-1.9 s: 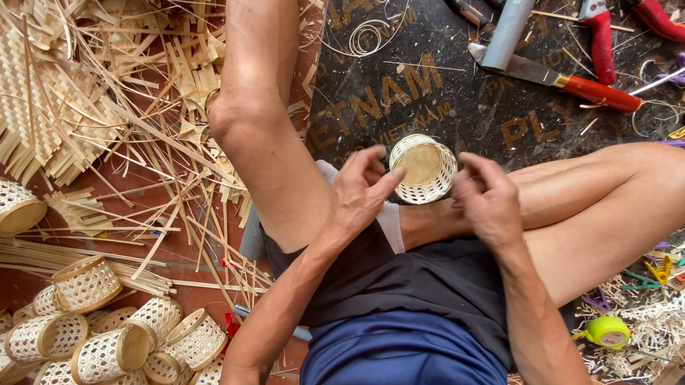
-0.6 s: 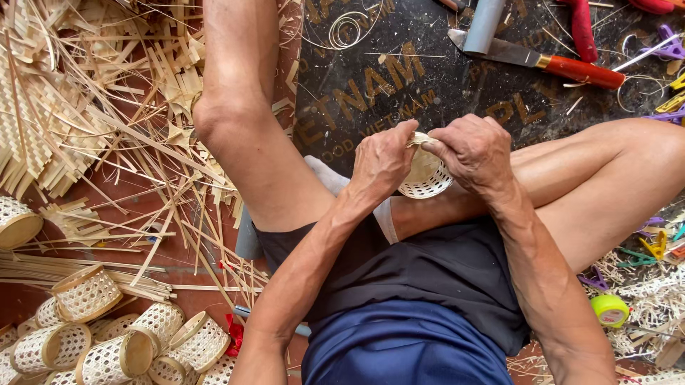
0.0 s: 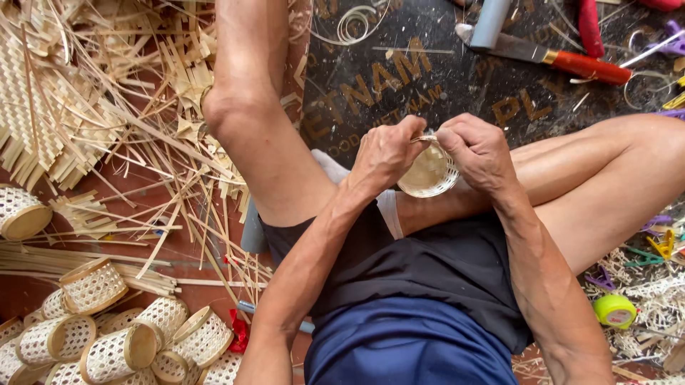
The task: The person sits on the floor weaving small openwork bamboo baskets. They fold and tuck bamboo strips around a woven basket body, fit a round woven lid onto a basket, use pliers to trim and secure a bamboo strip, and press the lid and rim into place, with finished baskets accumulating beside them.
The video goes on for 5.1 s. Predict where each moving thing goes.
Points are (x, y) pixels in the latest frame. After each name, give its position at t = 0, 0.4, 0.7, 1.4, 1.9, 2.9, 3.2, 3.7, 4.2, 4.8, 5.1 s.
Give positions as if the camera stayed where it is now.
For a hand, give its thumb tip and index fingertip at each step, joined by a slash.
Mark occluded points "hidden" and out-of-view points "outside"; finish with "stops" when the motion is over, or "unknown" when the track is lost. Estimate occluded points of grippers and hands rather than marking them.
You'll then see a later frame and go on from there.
small openwork bamboo basket: (428, 167) (424, 160) (424, 145) (425, 152) (427, 152) (430, 122) stops
gray plastic pipe: (491, 19) (491, 19) (491, 19) (491, 19) (491, 19) (491, 19) (491, 19) outside outside stops
left hand: (430, 140)/(423, 120) (418, 130)/(419, 119) (419, 122)/(417, 110) (406, 144)/(406, 140) (404, 174)/(397, 148) (392, 151)/(386, 131) (361, 143)/(360, 130) (363, 92)/(361, 76) (347, 109)/(349, 97) (389, 110)/(394, 98) (445, 131)/(470, 132)
right hand: (436, 132)/(436, 136) (429, 106)/(430, 121) (435, 117)/(435, 114) (445, 134)/(442, 128) (460, 164)/(464, 155) (462, 69)/(464, 65) outside outside outside outside (546, 86)/(531, 92)

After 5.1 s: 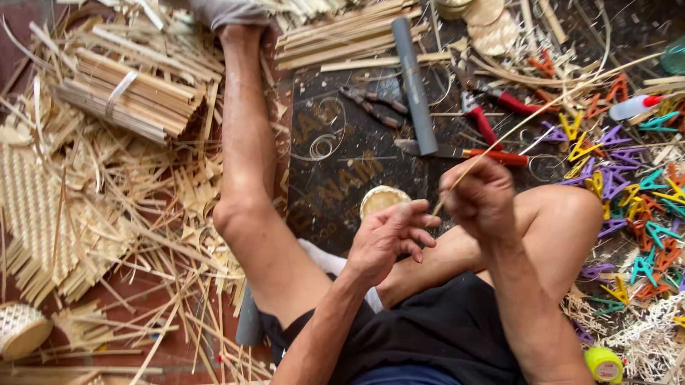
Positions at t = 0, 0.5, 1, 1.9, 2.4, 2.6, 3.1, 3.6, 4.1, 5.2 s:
small openwork bamboo basket: (384, 205) (384, 205) (384, 205) (390, 212) (393, 213) (400, 227) (386, 223) stops
flat bamboo strip: (535, 113) (451, 204) (419, 247) (386, 190) (475, 169) (486, 204) (452, 240) (429, 244) (386, 202) (385, 201)
left hand: (401, 214)/(421, 213) (396, 266)/(400, 267) (321, 247)/(331, 237) (379, 255)/(384, 245) (382, 225)/(364, 207) (389, 210)/(390, 204) (346, 227)/(358, 209) (332, 260)/(344, 254) (373, 262)/(375, 252) (377, 250)/(379, 246)
right hand: (465, 175)/(457, 179) (471, 186)/(463, 179) (494, 196)/(476, 197) (416, 253)/(414, 238) (475, 278)/(477, 262) (565, 283)/(545, 262) (566, 248)/(547, 244) (528, 237)/(507, 236) (404, 268)/(406, 252) (409, 265)/(407, 255)

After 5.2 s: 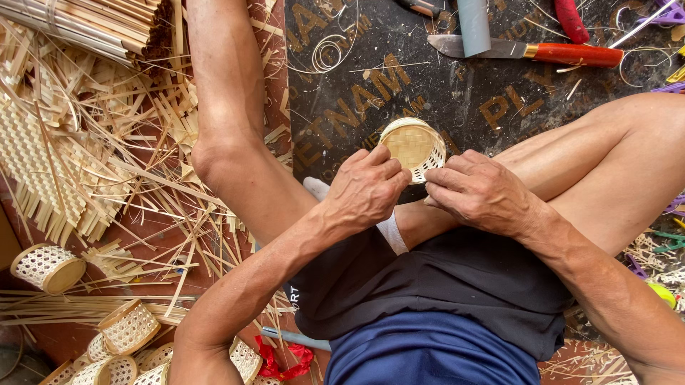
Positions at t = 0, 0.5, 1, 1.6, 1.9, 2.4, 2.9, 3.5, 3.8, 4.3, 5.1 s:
left hand: (400, 184)/(402, 179) (401, 199)/(410, 181) (398, 189)/(405, 172) (396, 186)/(398, 177) (393, 189)/(401, 183) (400, 188)/(400, 184) (399, 188)/(399, 184) (399, 188)/(398, 183) (398, 193)/(410, 178) (400, 191)/(409, 174) (407, 188)/(414, 174)
right hand: (438, 200)/(436, 190) (449, 220)/(441, 203) (432, 208)/(434, 192) (435, 201)/(438, 190) (433, 200)/(432, 188) (417, 199)/(421, 185) (423, 177)/(421, 166) (436, 181)/(428, 172) (435, 182)/(432, 175) (441, 180)/(432, 170) (409, 126)/(414, 120)

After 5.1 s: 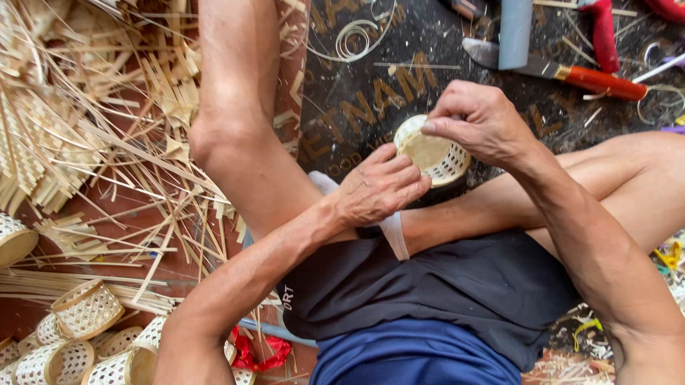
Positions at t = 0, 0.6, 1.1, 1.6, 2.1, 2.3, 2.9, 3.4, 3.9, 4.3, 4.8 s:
small openwork bamboo basket: (432, 151) (427, 148) (427, 149) (411, 212) (416, 236) (418, 246) (415, 250) (416, 253) (418, 257) (418, 255) (415, 252)
flat bamboo strip: (426, 128) (430, 122) (427, 123) (411, 168) (417, 207) (417, 223) (416, 240) (418, 253) (422, 261) (424, 261) (418, 255)
left hand: (414, 194)/(424, 181) (410, 191)/(423, 177) (411, 188)/(423, 177) (403, 218)/(407, 203) (403, 284)/(416, 269) (400, 291)/(409, 272) (394, 304)/(402, 288) (394, 319)/(404, 293) (397, 329)/(407, 303) (400, 329)/(408, 301) (400, 313)/(406, 290)
right hand: (424, 130)/(429, 124) (455, 155)/(464, 126) (440, 166)/(444, 133) (448, 217)/(434, 197) (444, 279)/(434, 262) (443, 288)/(433, 273) (455, 294)/(439, 283) (457, 304)/(442, 292) (445, 310)/(441, 295) (443, 304)/(446, 293) (440, 300)/(441, 293)

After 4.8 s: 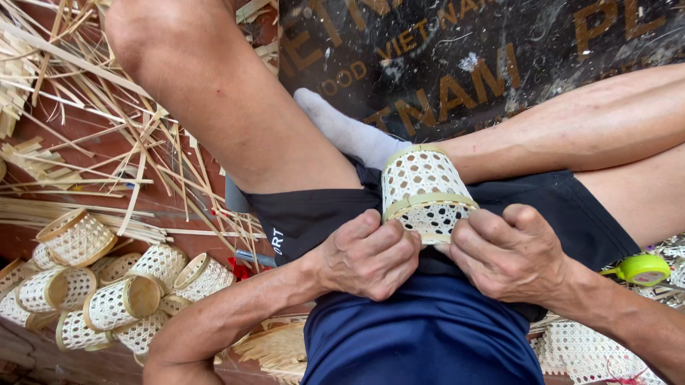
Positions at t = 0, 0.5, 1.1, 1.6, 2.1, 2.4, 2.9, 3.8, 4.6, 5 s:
small openwork bamboo basket: (426, 194) (425, 192) (426, 189) (424, 190) (424, 190) (423, 191) (425, 188) (432, 186) (444, 98) (440, 84)
flat bamboo strip: (429, 198) (427, 200) (428, 193) (426, 195) (427, 196) (425, 197) (428, 186) (434, 180) (442, 55) (440, 42)
left hand: (401, 262)/(411, 238) (411, 250)/(415, 232) (412, 251)/(411, 235) (409, 255)/(408, 240) (413, 250)/(418, 231) (409, 253)/(417, 233) (407, 252)/(417, 234) (381, 231)/(392, 213) (429, 95)/(408, 43) (410, 70)/(420, 44)
right hand: (449, 247)/(451, 241) (446, 240)/(458, 243) (446, 234)/(461, 235) (445, 235)/(453, 232) (444, 239)/(455, 237) (443, 240)/(456, 240) (453, 248)/(440, 222) (460, 265)/(443, 241) (482, 58)/(492, 72) (466, 43)/(478, 57)

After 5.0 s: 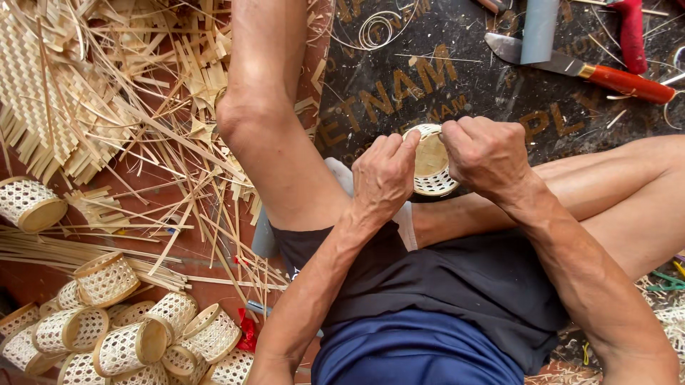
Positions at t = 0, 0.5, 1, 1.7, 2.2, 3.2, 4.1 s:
small openwork bamboo basket: (431, 160) (436, 155) (435, 144) (435, 150) (437, 151) (419, 194) (410, 188)
flat bamboo strip: (430, 133) (435, 117) (433, 111) (433, 123) (438, 122) (423, 219) (415, 201)
left hand: (409, 150)/(416, 133) (416, 125)/(415, 114) (418, 121)/(421, 105) (416, 167)/(404, 157) (420, 165)/(406, 159) (410, 219)/(410, 206) (405, 201)/(404, 189)
right hand: (449, 134)/(458, 143) (449, 120)/(451, 112) (442, 118)/(452, 113) (454, 168)/(467, 155) (453, 165)/(469, 148) (434, 228)/(444, 215) (419, 210)/(431, 195)

